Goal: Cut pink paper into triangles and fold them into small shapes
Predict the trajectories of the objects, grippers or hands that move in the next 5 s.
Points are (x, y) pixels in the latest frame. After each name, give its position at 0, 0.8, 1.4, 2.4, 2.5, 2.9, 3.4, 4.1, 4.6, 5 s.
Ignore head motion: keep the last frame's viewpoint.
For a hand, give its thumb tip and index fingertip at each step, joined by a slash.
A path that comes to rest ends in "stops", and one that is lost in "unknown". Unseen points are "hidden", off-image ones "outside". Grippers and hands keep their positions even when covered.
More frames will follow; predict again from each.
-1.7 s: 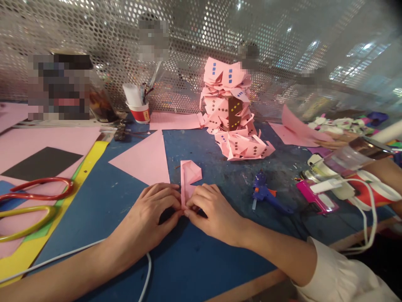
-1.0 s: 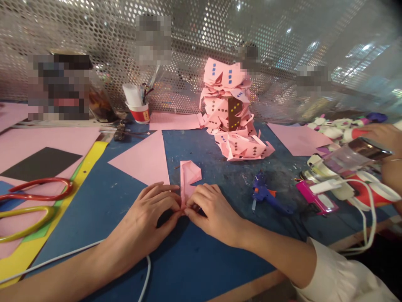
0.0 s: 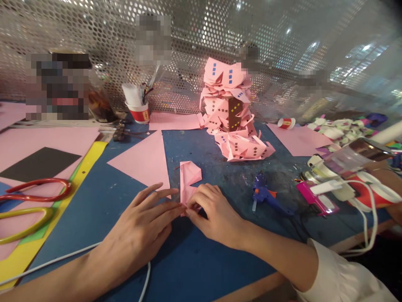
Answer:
right hand: (187, 212)/(190, 211) (187, 211)/(190, 210) (187, 210)/(190, 208) (187, 220)/(188, 219) (186, 221)/(188, 220) (186, 221)/(186, 218) (186, 226)/(187, 227) (186, 224)/(185, 221) (188, 226)/(186, 225) (187, 224)/(186, 221)

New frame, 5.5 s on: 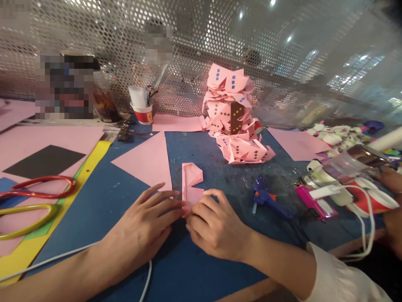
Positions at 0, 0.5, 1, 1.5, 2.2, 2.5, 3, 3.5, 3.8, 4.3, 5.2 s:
left hand: (171, 216)/(189, 213) (177, 228)/(187, 219) (177, 231)/(186, 219) (177, 230)/(187, 216) (175, 224)/(188, 218) (172, 222)/(187, 219) (172, 222)/(187, 218) (172, 221)/(189, 217) (171, 213)/(188, 210) (170, 214)/(188, 206) (184, 215)/(189, 212)
right hand: (190, 224)/(191, 224) (192, 225)/(194, 224) (197, 221)/(199, 224) (199, 218)/(205, 224) (196, 211)/(181, 203) (193, 210)/(181, 199) (197, 211)/(183, 206) (195, 211)/(184, 207) (189, 216)/(189, 210) (191, 216)/(189, 212) (193, 214)/(195, 213)

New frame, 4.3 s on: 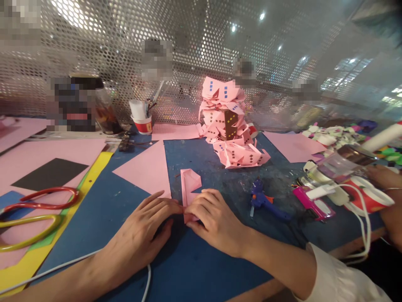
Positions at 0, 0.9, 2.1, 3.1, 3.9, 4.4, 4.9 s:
folded pink paper strip: (188, 192) (188, 197) (164, 194) (163, 186) stops
left hand: (169, 220)/(186, 211) (182, 220)/(187, 217) (175, 215)/(186, 213) (180, 217)/(186, 218) stops
right hand: (189, 221)/(187, 217) (190, 218)/(192, 217) (196, 212)/(194, 211) (187, 215)/(188, 217) (190, 216)/(187, 212) (190, 215)/(189, 214) (193, 213)/(191, 215)

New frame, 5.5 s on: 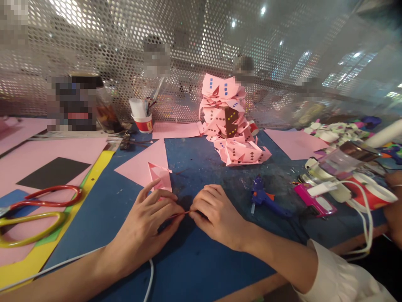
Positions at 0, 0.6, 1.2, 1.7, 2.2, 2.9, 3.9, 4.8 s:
folded pink paper strip: (164, 184) (164, 184) (164, 184) (164, 185) (161, 184) (156, 184) (166, 204) (161, 202)
left hand: (180, 212)/(183, 214) (179, 212)/(183, 213) (180, 213)/(184, 215) (179, 212)/(184, 213) (181, 210)/(185, 215) (177, 209)/(184, 211) (148, 178)/(155, 175) (142, 177)/(147, 170)
right hand: (190, 213)/(193, 214) (190, 214)/(192, 212) (191, 214)/(193, 217) (191, 213)/(194, 215) (189, 214)/(192, 217) (193, 213)/(197, 217) (196, 209)/(202, 215) (198, 208)/(204, 215)

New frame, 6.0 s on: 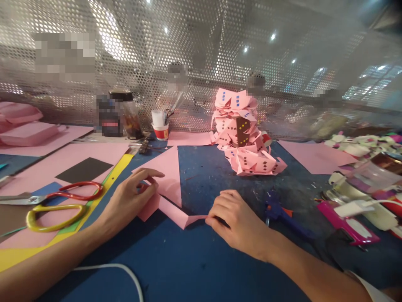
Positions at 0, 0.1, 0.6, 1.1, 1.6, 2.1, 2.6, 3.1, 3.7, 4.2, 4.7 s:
left hand: (158, 184)/(163, 176) (156, 183)/(162, 176) (153, 183)/(160, 177) (155, 184)/(161, 180) (156, 184)/(161, 181) (156, 185)/(161, 181) (156, 184)/(161, 181) (156, 185)/(161, 183) (155, 185)/(162, 183) (156, 186)/(162, 184) (156, 187)/(164, 186)

